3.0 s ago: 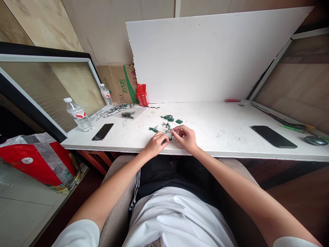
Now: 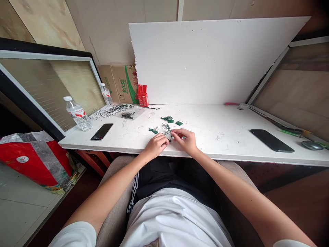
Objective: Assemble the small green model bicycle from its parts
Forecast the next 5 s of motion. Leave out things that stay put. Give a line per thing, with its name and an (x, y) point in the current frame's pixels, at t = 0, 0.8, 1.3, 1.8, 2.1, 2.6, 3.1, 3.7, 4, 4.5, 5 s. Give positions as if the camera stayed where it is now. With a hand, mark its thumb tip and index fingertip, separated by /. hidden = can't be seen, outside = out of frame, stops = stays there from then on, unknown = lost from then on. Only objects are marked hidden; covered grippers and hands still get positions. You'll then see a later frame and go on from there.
small green model bicycle: (169, 136) (176, 135) (174, 136) (173, 135) (175, 135) (175, 132) (177, 134) (175, 134) stops
small black screwdriver: hidden (188, 127) (190, 131) (191, 131) (187, 124) (181, 125) (178, 126) (181, 129) (180, 127) (181, 127) hidden
left hand: (166, 143)/(168, 146) (170, 143)/(172, 142) (168, 142)/(171, 138) (168, 142)/(168, 142) (169, 141)/(169, 141) (172, 139)/(170, 138) (172, 140)/(172, 141) (173, 141)/(169, 143) stops
right hand: (172, 133)/(171, 132) (188, 121)/(187, 121) (189, 127)/(189, 127) (189, 124)/(190, 123) (189, 117)/(187, 119) (182, 119)/(182, 117) (180, 121)/(181, 120) (184, 119)/(181, 120) (179, 121)/(180, 121) (180, 121)/(180, 121) (176, 124)/(177, 124)

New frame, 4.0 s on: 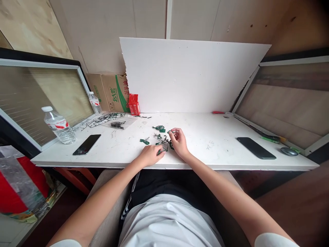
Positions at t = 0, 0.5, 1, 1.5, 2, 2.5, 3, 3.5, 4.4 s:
right hand: (171, 132)/(171, 132) (171, 132)/(172, 132) (167, 135)/(168, 134) (169, 135)/(169, 135) (170, 135)/(170, 135) (169, 135)/(170, 136) (169, 135)/(169, 136) stops

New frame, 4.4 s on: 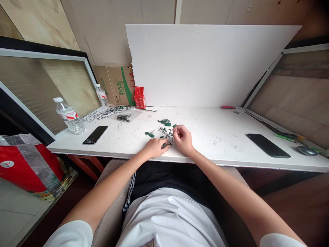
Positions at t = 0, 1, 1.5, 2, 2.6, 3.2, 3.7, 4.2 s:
right hand: (174, 130)/(174, 132) (170, 133)/(170, 134) (170, 133)/(171, 134) (171, 133)/(170, 133) (172, 133)/(168, 131) (171, 133)/(168, 133) stops

